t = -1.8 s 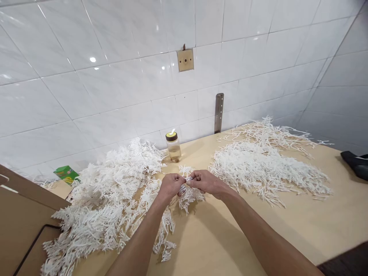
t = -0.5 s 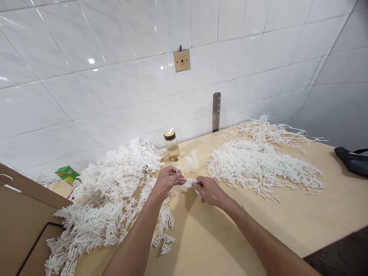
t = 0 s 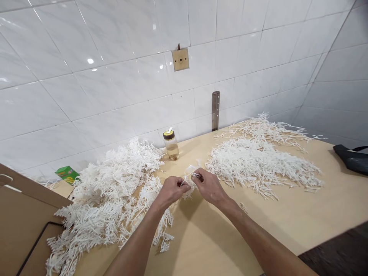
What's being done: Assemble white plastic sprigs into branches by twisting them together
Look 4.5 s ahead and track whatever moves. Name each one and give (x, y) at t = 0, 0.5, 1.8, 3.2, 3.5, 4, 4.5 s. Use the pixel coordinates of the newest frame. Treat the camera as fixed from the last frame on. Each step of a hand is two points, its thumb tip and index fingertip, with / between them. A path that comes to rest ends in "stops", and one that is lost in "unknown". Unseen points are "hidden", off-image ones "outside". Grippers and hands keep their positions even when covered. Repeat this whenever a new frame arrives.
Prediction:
white plastic sprig bunch: (190, 181) (185, 183) (186, 184) (183, 183) (183, 186) (189, 187) (190, 193)
left hand: (189, 187)/(187, 191) (189, 181)/(184, 188) (188, 185)/(186, 184) (183, 181)/(183, 183) (183, 180)/(185, 187) (186, 186)/(191, 185) (190, 186)/(193, 188)
right hand: (194, 177)/(196, 181) (192, 182)/(194, 186) (193, 186)/(196, 190) (188, 191)/(188, 193) (188, 193)/(186, 196) (186, 196)/(189, 202) (189, 199)/(191, 202)

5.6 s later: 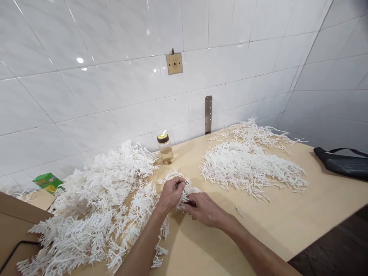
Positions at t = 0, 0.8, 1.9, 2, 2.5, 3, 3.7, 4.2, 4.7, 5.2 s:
right hand: (187, 204)/(193, 212) (194, 180)/(192, 185) (189, 179)/(188, 182) (190, 179)/(188, 182) (214, 162)/(213, 164) (192, 174)/(189, 174) (192, 177)/(191, 181) (192, 175)/(191, 177) (188, 181)/(187, 187) (188, 183)/(189, 188)

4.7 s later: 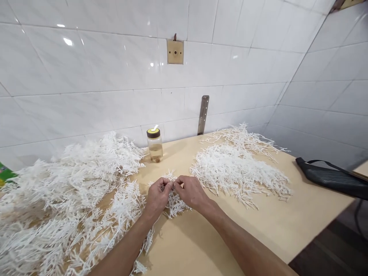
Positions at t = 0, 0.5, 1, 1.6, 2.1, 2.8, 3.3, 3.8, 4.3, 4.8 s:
left hand: (173, 182)/(172, 187) (171, 184)/(172, 189) (166, 179)/(167, 187) (172, 181)/(172, 187) (172, 181)/(171, 187) (168, 179)/(167, 186) (170, 180)/(170, 186) (169, 180)/(170, 187) (174, 181)/(174, 180) (169, 177)/(160, 185)
right hand: (177, 184)/(175, 190) (177, 185)/(177, 190) (207, 165)/(208, 167) (176, 183)/(176, 191) (177, 186)/(176, 192) (195, 169)/(196, 172) (177, 183)/(175, 183) (187, 179)/(188, 183) (176, 183)/(181, 191) (170, 187)/(170, 186)

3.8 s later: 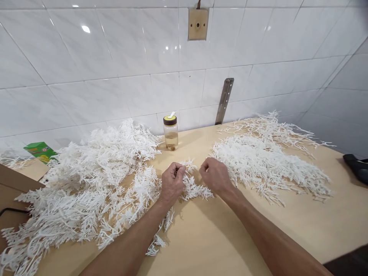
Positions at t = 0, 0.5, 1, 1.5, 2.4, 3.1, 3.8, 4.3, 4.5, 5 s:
left hand: (186, 167)/(186, 173) (191, 168)/(191, 167) (186, 164)/(176, 171) (182, 162)/(177, 165) (190, 168)/(187, 170) (191, 169)/(190, 173) (194, 170)/(190, 179) (192, 170)/(192, 175) (193, 171)/(190, 177) (190, 168)/(188, 176)
right hand: (204, 168)/(204, 172) (194, 171)/(198, 178) (188, 173)/(187, 173) (191, 166)/(194, 173) (195, 172)/(186, 164) (196, 165)/(195, 170) (228, 152)/(228, 153) (196, 168)/(195, 174) (199, 168)/(197, 172) (224, 155)/(224, 154)

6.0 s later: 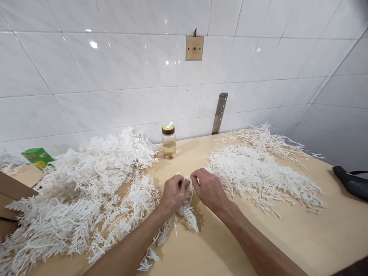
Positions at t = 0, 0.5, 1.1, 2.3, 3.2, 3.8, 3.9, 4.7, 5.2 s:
left hand: (188, 181)/(185, 189) (185, 176)/(184, 184) (186, 176)/(186, 181) (184, 176)/(182, 185) (180, 174)/(179, 183) (184, 175)/(184, 183) stops
right hand: (194, 175)/(193, 180) (193, 176)/(191, 179) (190, 178)/(189, 184) (187, 179)/(187, 185) (216, 168)/(215, 170) (188, 180)/(188, 186) (189, 181)/(189, 187) (233, 160)/(233, 160) (190, 177)/(189, 182)

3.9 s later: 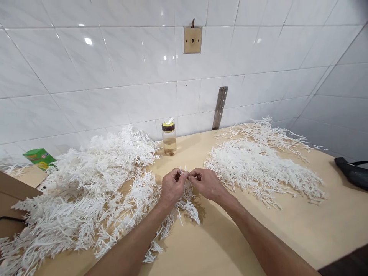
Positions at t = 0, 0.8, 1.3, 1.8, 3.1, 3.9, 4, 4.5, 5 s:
white plastic sprig bunch: (187, 198) (190, 196) (188, 196) (182, 189) (184, 189) (185, 189) (185, 190) (188, 195) (187, 188)
left hand: (187, 172)/(186, 178) (187, 169)/(186, 178) (186, 170)/(185, 178) (178, 164)/(179, 174) (181, 164)/(179, 173) (183, 171)/(179, 167) (185, 175)/(181, 169) (190, 179)/(187, 175) (185, 173)/(186, 175)
right hand: (191, 176)/(191, 183) (235, 155)/(234, 155) (192, 173)/(191, 178) (196, 169)/(197, 174) (189, 173)/(192, 179) (191, 172)/(193, 176) (191, 171)/(192, 175) (193, 169)/(193, 169) (197, 168)/(194, 174)

